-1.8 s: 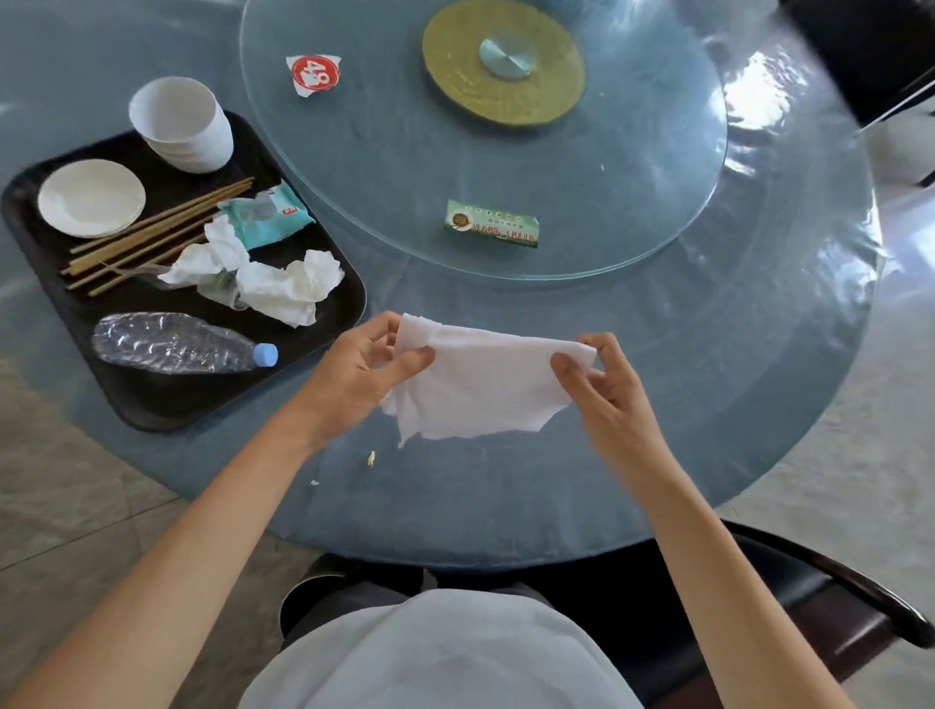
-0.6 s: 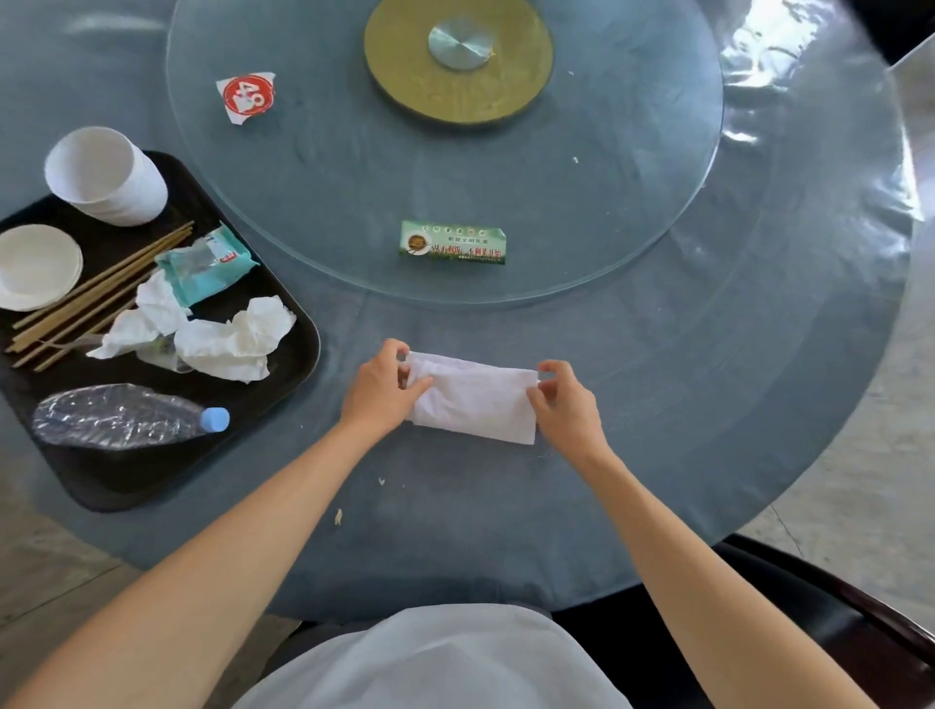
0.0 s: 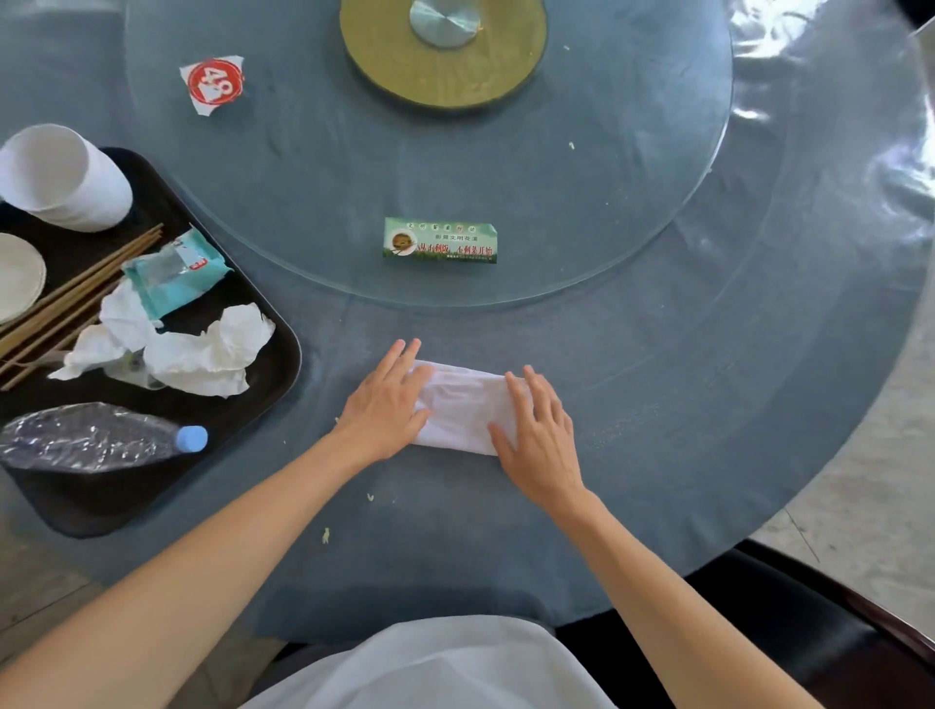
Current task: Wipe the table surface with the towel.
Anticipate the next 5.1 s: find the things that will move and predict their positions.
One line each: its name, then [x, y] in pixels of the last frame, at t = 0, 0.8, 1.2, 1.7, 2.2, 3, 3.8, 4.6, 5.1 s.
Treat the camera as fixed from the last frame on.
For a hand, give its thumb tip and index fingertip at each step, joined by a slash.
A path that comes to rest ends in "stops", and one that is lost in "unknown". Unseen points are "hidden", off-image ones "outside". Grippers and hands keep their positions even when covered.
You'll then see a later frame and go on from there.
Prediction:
white towel: [465, 408] [442, 192] [434, 196] [408, 238] [408, 112] [400, 146] [461, 62] [458, 71] [419, 144]
left hand: [427, 408]/[429, 365] [388, 179]/[372, 150] [361, 229]/[349, 196] [303, 199]/[299, 163] [328, 175]/[318, 142] [324, 154]/[327, 123] [346, 157]/[347, 130] [326, 135]/[323, 106] [335, 153]/[326, 120]
right hand: [495, 426]/[510, 378] [494, 201]/[507, 156] [418, 211]/[404, 176] [394, 245]/[372, 221] [391, 109]/[381, 90] [395, 154]/[365, 128] [453, 58]/[435, 30] [439, 58]/[443, 55] [423, 140]/[401, 135]

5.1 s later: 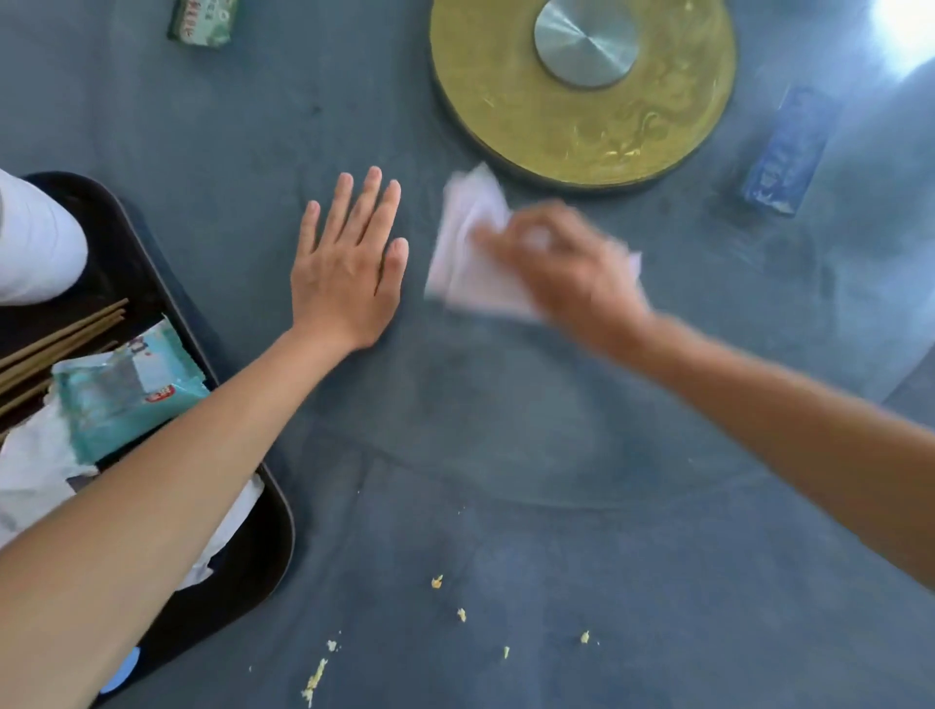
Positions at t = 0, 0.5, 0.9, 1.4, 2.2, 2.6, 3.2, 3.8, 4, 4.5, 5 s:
white towel: [519, 256] [441, 444] [573, 164] [494, 327] [523, 258] [506, 269] [651, 140] [495, 384] [486, 455] [446, 540] [412, 598]
round glass turntable with yellow hub: [586, 39] [585, 42] [587, 41] [585, 37] [587, 38] [587, 37] [590, 35] [588, 55] [590, 43] [578, 94] [578, 94]
left hand: [388, 241]/[384, 185] [333, 176]/[341, 126] [420, 270]/[416, 218] [357, 218]/[359, 169] [407, 250]/[397, 195] [404, 293]/[418, 242] [454, 310]/[439, 252] [407, 361]/[399, 301] [399, 442]/[410, 365] [385, 514]/[392, 471] [369, 552]/[364, 521]
right hand: [526, 253]/[493, 236] [453, 452]/[386, 433] [579, 159]/[563, 96] [497, 322]/[456, 297] [532, 261]/[491, 227] [492, 286]/[466, 238] [654, 139]/[639, 99] [488, 386]/[455, 362] [487, 458]/[444, 431] [515, 521]/[419, 495] [467, 591]/[412, 553]

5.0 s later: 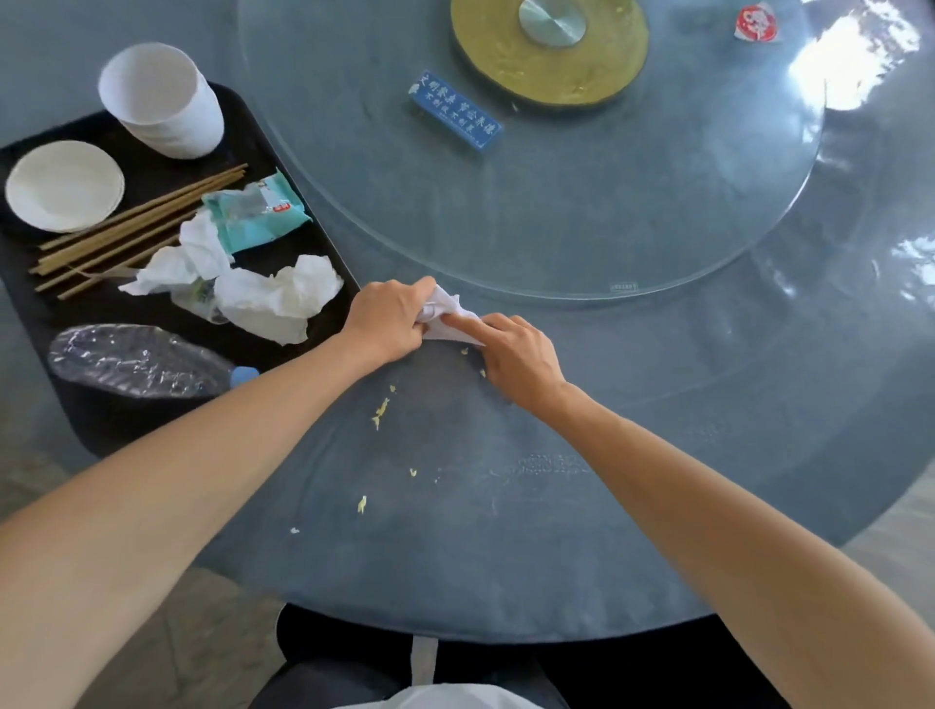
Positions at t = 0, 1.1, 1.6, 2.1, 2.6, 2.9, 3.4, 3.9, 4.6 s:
white towel: [456, 322] [565, 341] [514, 402] [406, 386] [361, 468] [377, 433] [422, 412] [428, 407] [428, 407]
left hand: [420, 319]/[417, 297] [536, 331]/[576, 301] [479, 400]/[516, 389] [361, 399]/[397, 371] [305, 496]/[338, 469] [332, 450]/[362, 417] [366, 421]/[389, 390] [273, 658]/[236, 596] outside
right hand: [488, 349]/[451, 313] [613, 363]/[584, 330] [565, 451]/[539, 415] [464, 414]/[427, 393] [420, 497]/[367, 477] [432, 447]/[400, 434] [461, 431]/[457, 392] [318, 681]/[297, 601] [333, 656]/[339, 605]

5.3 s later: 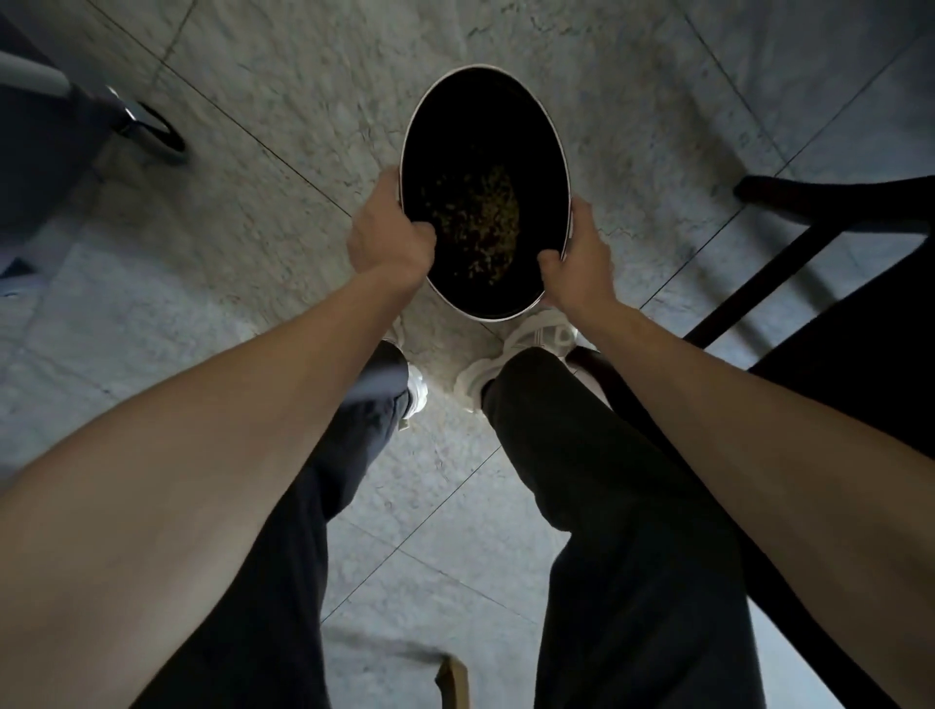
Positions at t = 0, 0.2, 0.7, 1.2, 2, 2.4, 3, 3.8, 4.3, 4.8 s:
small black trash bin: [485, 193] [492, 224] [616, 410] hidden outside hidden hidden hidden outside hidden
left hand: [415, 222]/[408, 177] [409, 256]/[396, 199] [347, 535]/[338, 426] unknown
right hand: [557, 258]/[562, 201] [572, 297]/[582, 232] [895, 618]/[922, 413] unknown

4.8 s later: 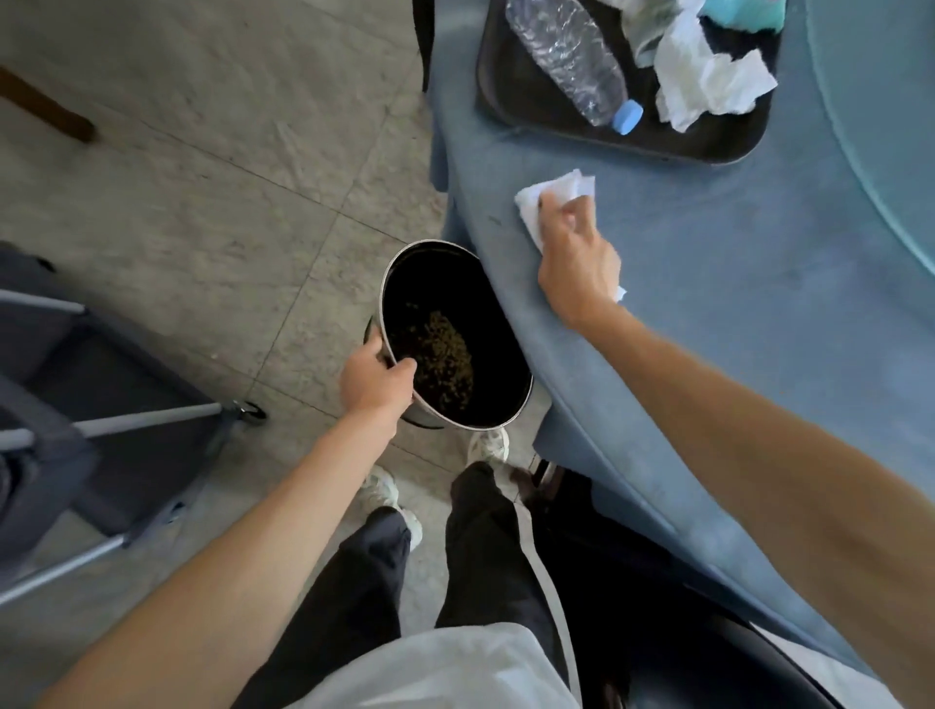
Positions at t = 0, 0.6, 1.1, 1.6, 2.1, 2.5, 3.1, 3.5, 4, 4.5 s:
white towel: [564, 231] [435, 357] [407, 394] [420, 398] [400, 405] [330, 432] [102, 534] [14, 366] outside outside
small black trash bin: [453, 336] [407, 375] [406, 403] [419, 394] [407, 398] stops
left hand: [406, 370]/[397, 329] [347, 421]/[337, 392] [352, 433]/[347, 420] [371, 422]/[363, 400] [364, 421]/[367, 416] [335, 424]/[349, 420] [110, 479]/[142, 436] outside/[15, 309] outside outside
right hand: [569, 255]/[553, 203] [457, 378]/[446, 326] [420, 389]/[421, 370] [431, 394]/[433, 380] [412, 401]/[412, 386] [356, 423]/[358, 399] [113, 483]/[181, 381] [74, 271]/[90, 256] outside outside

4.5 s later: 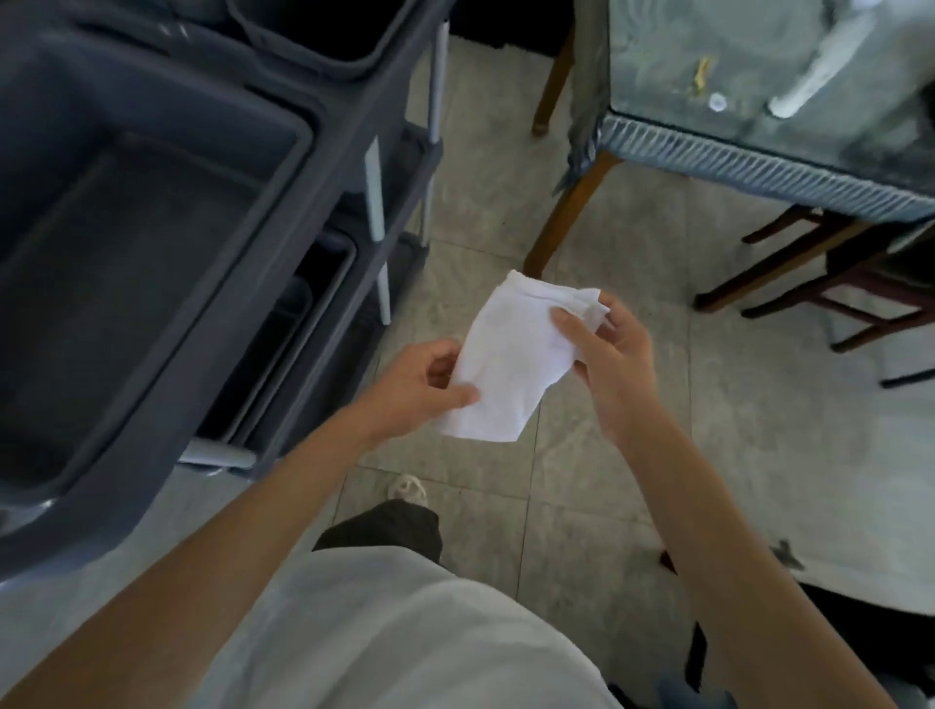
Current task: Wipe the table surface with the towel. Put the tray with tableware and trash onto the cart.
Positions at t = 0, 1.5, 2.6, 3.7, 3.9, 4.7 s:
white towel: [517, 354] outside outside hidden hidden hidden
left hand: [480, 393]/[481, 357] [433, 42]/outside [440, 111]/[350, 86] outside outside outside
right hand: [559, 315]/[565, 303] [433, 44]/outside [447, 94]/[359, 18] outside outside outside

